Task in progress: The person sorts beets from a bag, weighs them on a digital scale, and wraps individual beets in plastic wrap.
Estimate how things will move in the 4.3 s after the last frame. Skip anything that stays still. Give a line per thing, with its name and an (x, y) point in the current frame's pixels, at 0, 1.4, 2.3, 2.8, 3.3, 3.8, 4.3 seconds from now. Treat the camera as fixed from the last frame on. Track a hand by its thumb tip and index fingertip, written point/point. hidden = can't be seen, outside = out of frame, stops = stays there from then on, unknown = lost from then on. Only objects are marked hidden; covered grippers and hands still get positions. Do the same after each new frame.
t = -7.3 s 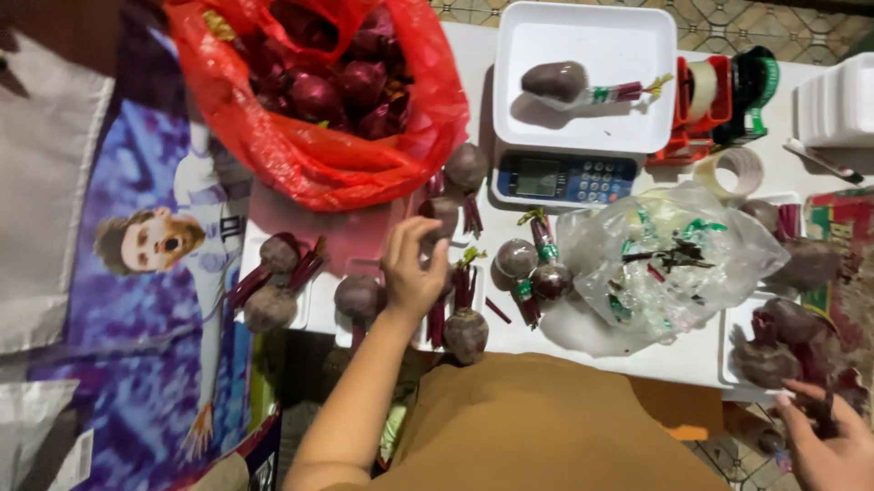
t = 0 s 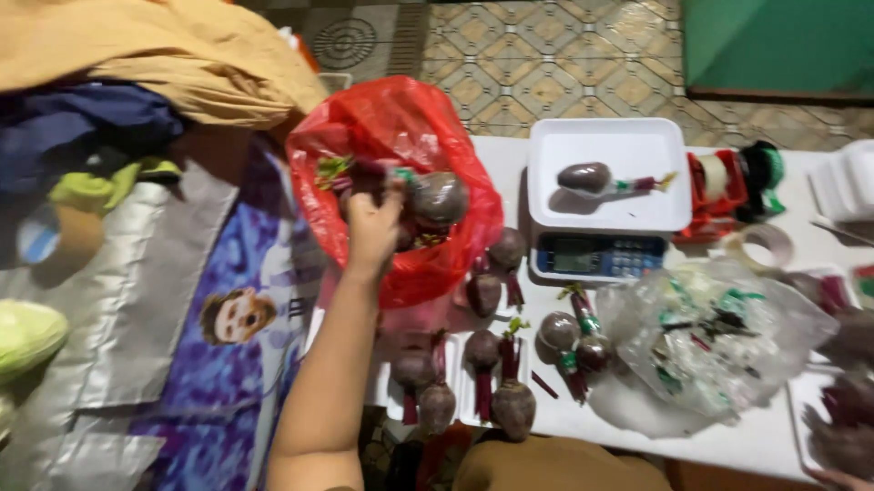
large round plastic-wrapped beet with green tape: (436, 198) (693, 192) (693, 192) (690, 182) (674, 196) (696, 201) (696, 201)
dark round plastic-wrapped beet with green tape: (593, 352) (593, 352) (593, 352) (593, 352) (593, 352) (603, 371) (749, 448)
small black snips: hidden outside outside outside outside outside (798, 472)
left hand: (404, 166)/(402, 183) (638, 189)/(611, 203) (657, 189)/(647, 194) (720, 195)/(654, 183) (673, 208)/(653, 180) (544, 264)/(537, 245) (622, 242)/(603, 230)

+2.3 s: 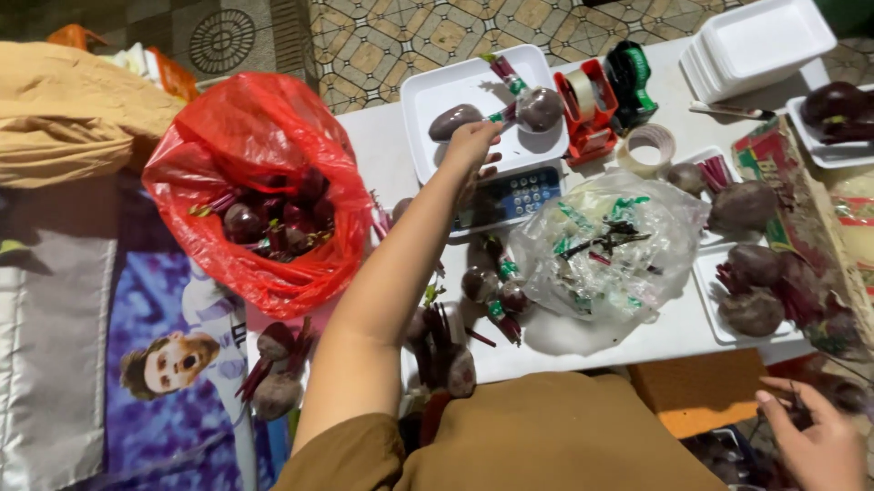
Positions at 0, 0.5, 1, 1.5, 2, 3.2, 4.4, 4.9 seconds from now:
large round plastic-wrapped beet with green tape: (538, 109) (546, 102) (532, 120) (531, 125) (531, 125) (412, 347) (418, 388) (508, 315)
dark round plastic-wrapped beet with green tape: (512, 295) (512, 295) (512, 295) (522, 303) (616, 343) (532, 133) (529, 131) (522, 130)
small black snips: (796, 406) (785, 451) (746, 421) (703, 387) (657, 351) hidden hidden hidden
left hand: (502, 121)/(500, 127) (575, 107)/(518, 111) (534, 133)/(512, 109) (397, 230)/(388, 212) (486, 182)/(470, 174) (411, 358)/(376, 337) (414, 408)/(387, 375) (538, 326)/(489, 305)
right hand: (763, 393)/(765, 388) (769, 442)/(770, 429) (551, 360)/(534, 323) (518, 322)/(507, 280) (637, 373)/(610, 302) (542, 150)/(516, 116) (492, 307)/(476, 272) (507, 150)/(519, 101)

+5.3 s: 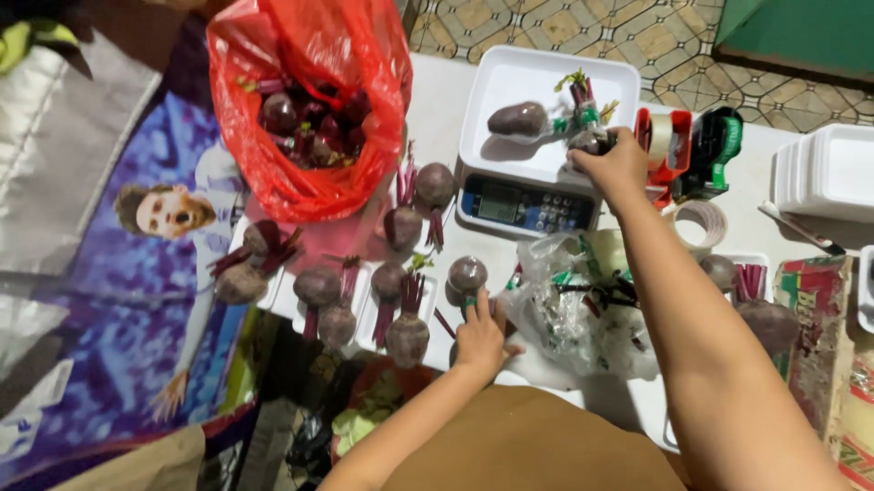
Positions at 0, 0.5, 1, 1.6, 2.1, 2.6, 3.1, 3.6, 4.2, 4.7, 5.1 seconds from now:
large round plastic-wrapped beet with green tape: (500, 312) hidden hidden hidden hidden hidden hidden hidden (544, 331) stops
dark round plastic-wrapped beet with green tape: (590, 142) (609, 306) (674, 360) (666, 348) (650, 360) (633, 373) (614, 388) (623, 378) (599, 358) (611, 368) (609, 365)
small black snips: hidden (649, 315) (735, 379) (818, 453) (750, 445) (694, 438) (683, 406) (686, 387) (682, 374) (669, 377) (676, 372)
left hand: (515, 350)/(496, 302) (609, 311)/(595, 267) (667, 363)/(657, 317) (609, 309)/(628, 314) unknown
right hand: (569, 154)/(606, 134) (593, 328)/(628, 277) (733, 402)/(727, 353) (827, 474)/(806, 424) (712, 422)/(751, 388) (691, 468)/(688, 432) (677, 416)/(680, 369) (672, 384)/(672, 335) (662, 372)/(673, 341) (656, 376)/(660, 349) (659, 370)/(665, 349)

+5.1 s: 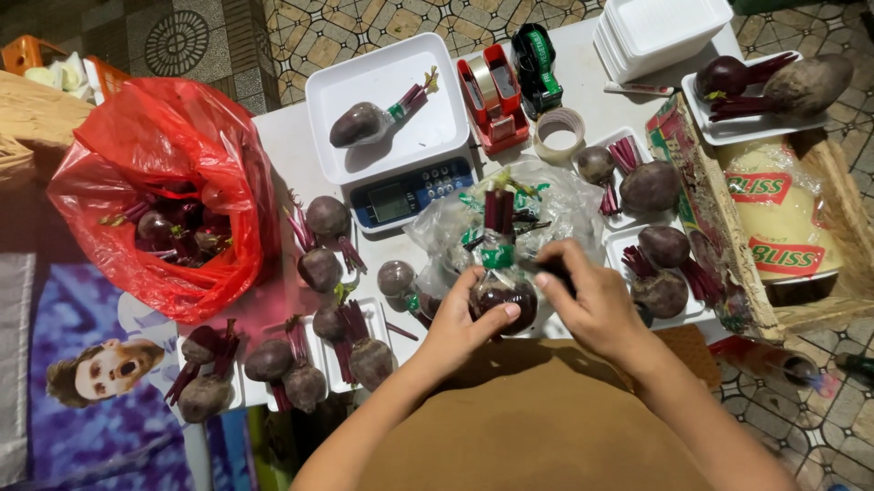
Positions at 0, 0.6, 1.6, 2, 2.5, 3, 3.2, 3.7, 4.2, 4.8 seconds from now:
dark round plastic-wrapped beet with green tape: (503, 300) (508, 307) (507, 311) (507, 311) (512, 313) (488, 308) (487, 312) (497, 308) stops
small black snips: (557, 276) (559, 287) (570, 289) (569, 287) (565, 284) (609, 253) (564, 284) (556, 283) stops
left hand: (517, 310)/(503, 277) (521, 312)/(512, 283) (498, 306)/(510, 277) (495, 308)/(514, 285) (501, 307)/(520, 291) (477, 298)/(493, 288) (478, 311)/(493, 283) (494, 310)/(499, 268) (496, 311)/(500, 271) (496, 313)/(498, 275)
right hand: (543, 281)/(540, 261) (544, 290)/(530, 274) (551, 286)/(537, 279) (548, 286)/(536, 277) (539, 283)/(531, 273) (588, 255)/(585, 244) (545, 280)/(537, 273) (532, 278)/(523, 275) stops

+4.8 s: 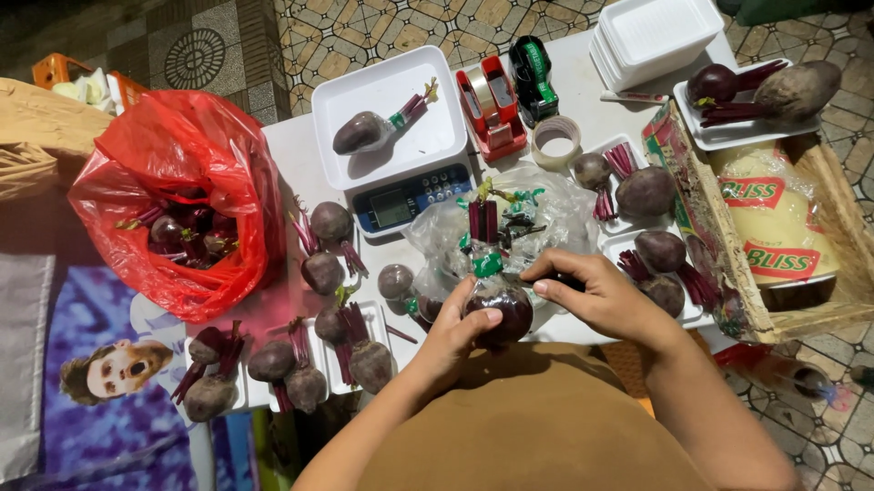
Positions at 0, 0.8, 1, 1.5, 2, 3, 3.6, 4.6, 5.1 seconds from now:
dark round plastic-wrapped beet with green tape: (498, 311) (497, 315) (495, 316) (493, 306) (480, 297) (474, 307) (461, 318) (492, 322) (482, 318)
small black snips: (557, 281) (551, 278) (551, 275) (537, 266) (527, 261) (517, 270) (540, 255) (518, 268) (518, 280)
left hand: (498, 314)/(500, 278) (484, 310)/(500, 293) (487, 303)/(505, 291) (492, 294)/(496, 297) (489, 291)/(488, 282) (483, 299)/(480, 296) (467, 309)/(471, 302) (505, 336)/(499, 314) (489, 308)/(490, 297)
right hand: (533, 280)/(523, 282) (527, 283)/(521, 275) (526, 281)/(518, 271) (512, 269)/(503, 255) (502, 260)/(494, 247) (500, 271)/(485, 256) (515, 264)/(511, 221) (501, 264)/(481, 243) (504, 286)/(490, 263)

